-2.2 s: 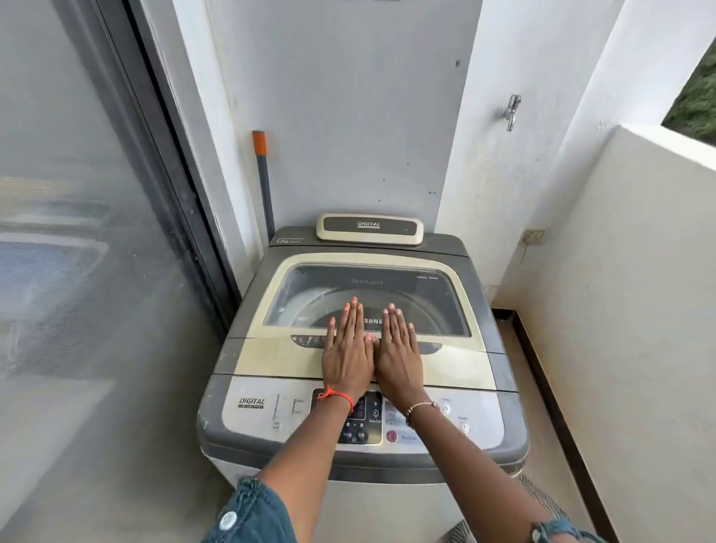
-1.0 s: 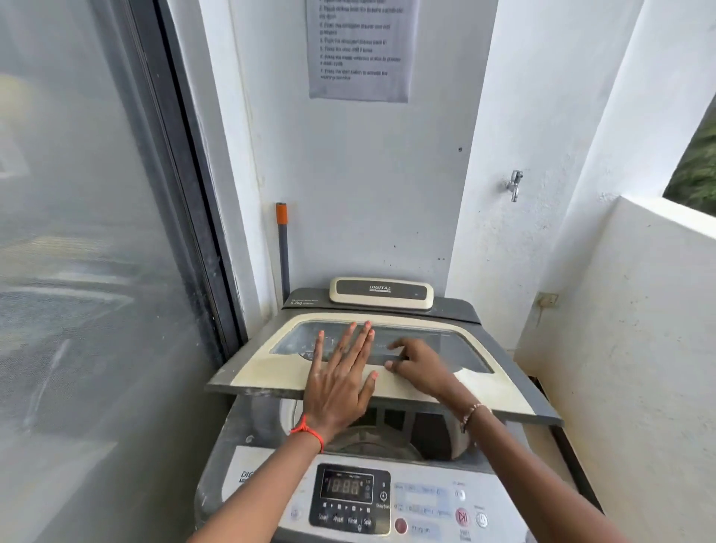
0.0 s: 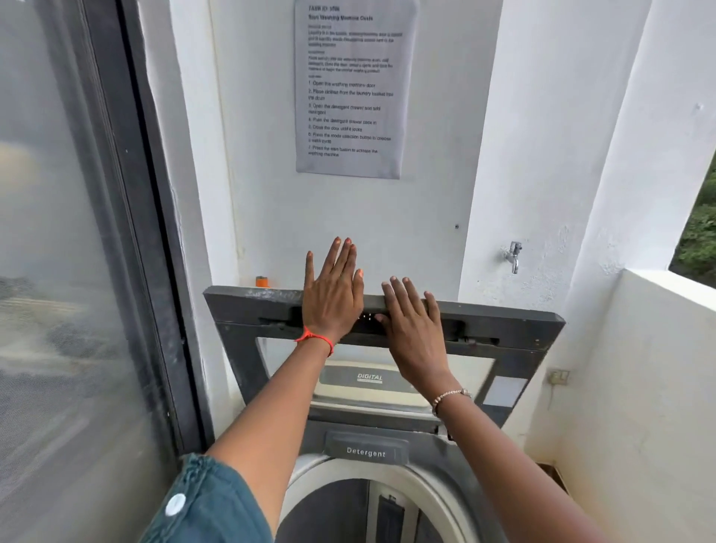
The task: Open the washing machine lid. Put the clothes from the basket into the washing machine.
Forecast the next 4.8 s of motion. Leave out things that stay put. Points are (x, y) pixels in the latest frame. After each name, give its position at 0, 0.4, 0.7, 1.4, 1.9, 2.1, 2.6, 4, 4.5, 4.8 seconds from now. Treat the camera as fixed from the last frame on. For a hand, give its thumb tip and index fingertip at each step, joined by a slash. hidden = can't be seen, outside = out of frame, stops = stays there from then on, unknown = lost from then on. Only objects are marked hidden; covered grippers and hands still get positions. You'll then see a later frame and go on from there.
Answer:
washing machine lid: (378, 353) (377, 349) (376, 346) (374, 346) (376, 336) stops
left hand: (359, 270)/(352, 244) (360, 261)/(359, 247) (362, 259)/(360, 248) (362, 276)/(356, 250) (431, 399)/(427, 345) (550, 513)/(586, 441) outside outside outside outside
right hand: (385, 314)/(390, 292) (381, 282)/(384, 265) (381, 276)/(384, 258) (391, 300)/(401, 268) (554, 471)/(584, 432) outside outside outside outside outside

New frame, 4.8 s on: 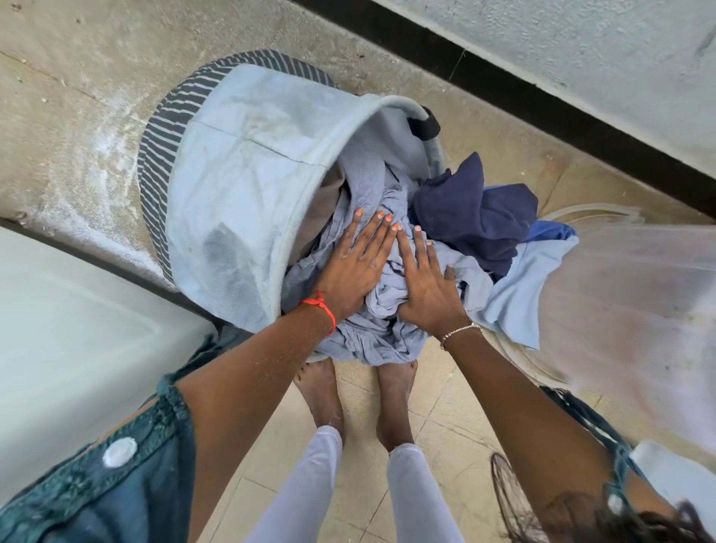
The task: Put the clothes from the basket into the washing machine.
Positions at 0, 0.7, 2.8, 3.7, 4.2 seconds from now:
gray cloth: (386, 286) (404, 271) stops
left hand: (375, 265)/(393, 217) (458, 221)/(481, 177) unknown
right hand: (400, 301)/(400, 231) (466, 250)/(513, 192) unknown

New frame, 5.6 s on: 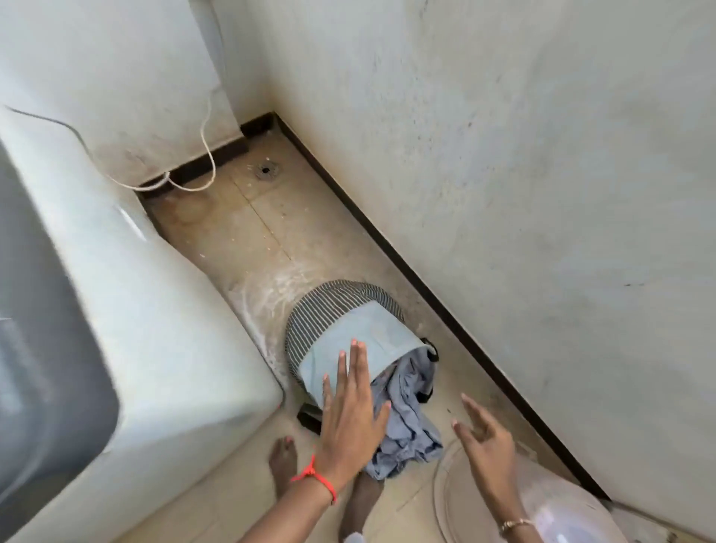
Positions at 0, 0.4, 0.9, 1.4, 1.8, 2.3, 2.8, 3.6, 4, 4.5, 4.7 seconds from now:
striped fabric laundry basket: (352, 341) (352, 341) (356, 347) (346, 328) (348, 337) (341, 331) stops
gray cloth: (403, 420) (403, 420) (403, 420) (403, 420) (403, 420) (353, 359) (332, 331) (343, 336) (342, 333) (323, 335) (251, 363)
left hand: (392, 401)/(357, 337) (359, 405)/(339, 364) (332, 396)/(318, 365) (267, 305)/(260, 300) (314, 305)/(289, 280) (327, 374)/(341, 331) (311, 346)/(329, 305) (319, 329)/(334, 306) (321, 330)/(332, 311) (296, 320)/(292, 274) (157, 323)/(154, 241)
right hand: (450, 425)/(457, 396) (429, 408)/(449, 393) (427, 369)/(430, 377) (409, 291)/(412, 282) (387, 310)/(407, 282) (374, 401)/(358, 353) (350, 342)/(321, 318) (339, 382)/(351, 342) (366, 373)/(353, 340) (358, 362)/(339, 304) (342, 407)/(239, 283)

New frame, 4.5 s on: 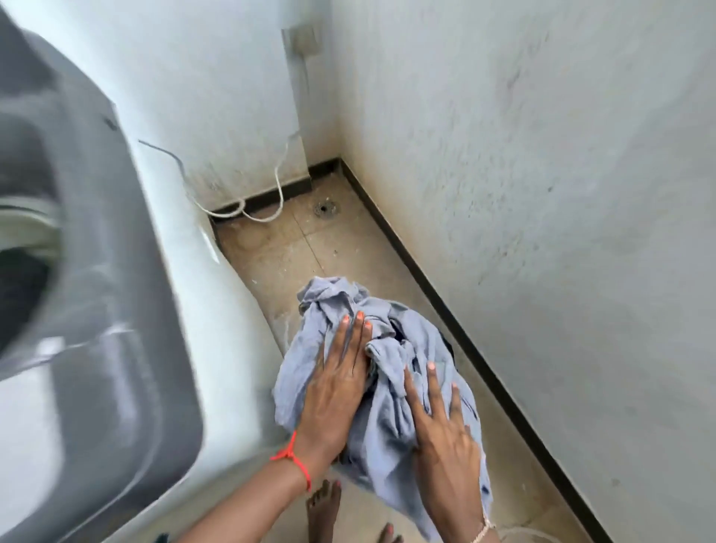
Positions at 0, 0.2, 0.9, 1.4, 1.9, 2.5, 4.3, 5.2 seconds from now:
gray cloth: (380, 386) (358, 379) outside (79, 357) (53, 365) (53, 365) (53, 365) hidden
beige cloth: (387, 382) (387, 382) (387, 382) (387, 382) (387, 382) (387, 382) (269, 198) outside
left hand: (357, 366)/(363, 318) (257, 358)/(272, 276) unknown
right hand: (422, 425)/(409, 358) (442, 491)/(366, 336) unknown

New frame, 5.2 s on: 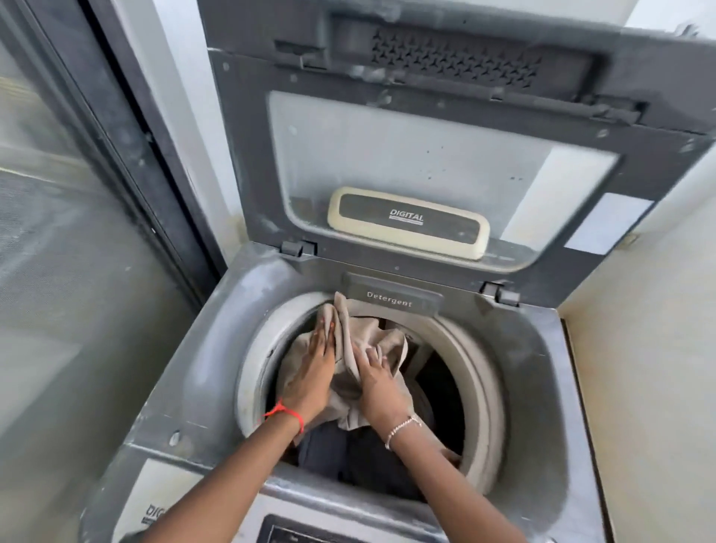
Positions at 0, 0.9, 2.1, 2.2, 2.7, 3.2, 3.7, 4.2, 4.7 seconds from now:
beige cloth: (347, 369) (328, 373) stops
brown satin curtain: outside outside outside outside outside outside outside hidden (366, 398)
left hand: (323, 366)/(327, 321) (543, 410)/(526, 373) outside outside outside outside outside unknown
right hand: (368, 380)/(357, 330) (565, 419)/(579, 360) outside outside outside outside outside unknown

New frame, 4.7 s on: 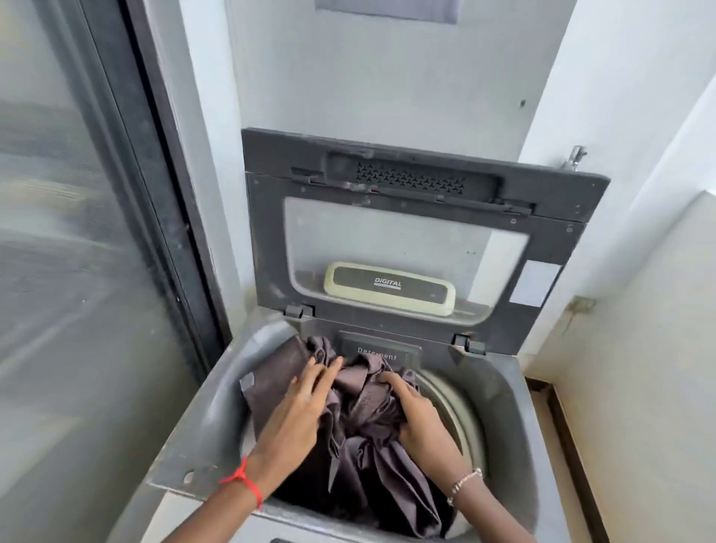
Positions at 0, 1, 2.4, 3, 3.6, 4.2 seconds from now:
brown satin curtain: (358, 425) (385, 472) stops
left hand: (301, 431)/(340, 356) outside/(660, 419) outside outside outside outside
right hand: (406, 425)/(377, 370) outside outside outside outside outside

